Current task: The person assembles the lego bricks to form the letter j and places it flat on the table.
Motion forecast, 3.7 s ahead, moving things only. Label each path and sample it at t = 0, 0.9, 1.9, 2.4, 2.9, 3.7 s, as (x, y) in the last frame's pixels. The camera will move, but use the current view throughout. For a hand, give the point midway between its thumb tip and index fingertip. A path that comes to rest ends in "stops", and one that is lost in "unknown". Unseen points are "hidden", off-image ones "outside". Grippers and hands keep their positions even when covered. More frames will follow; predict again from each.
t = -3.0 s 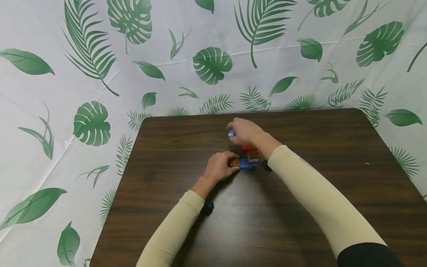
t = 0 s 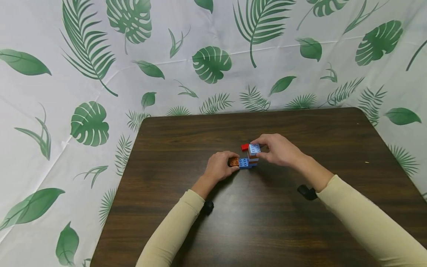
blue, orange and white lego assembly: (246, 162) hidden (246, 161) (246, 161) (246, 164) (246, 175)
right hand: (255, 151) (255, 151) (255, 151) (257, 154) (256, 155) (255, 161)

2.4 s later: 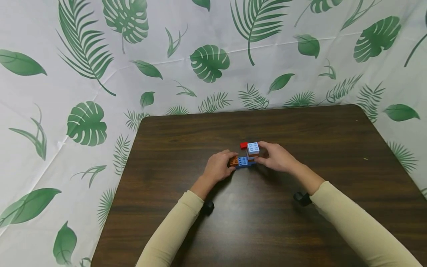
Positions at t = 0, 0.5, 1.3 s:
blue, orange and white lego assembly: (245, 160) (245, 163) (245, 173)
left hand: (239, 161) (236, 163) (236, 173)

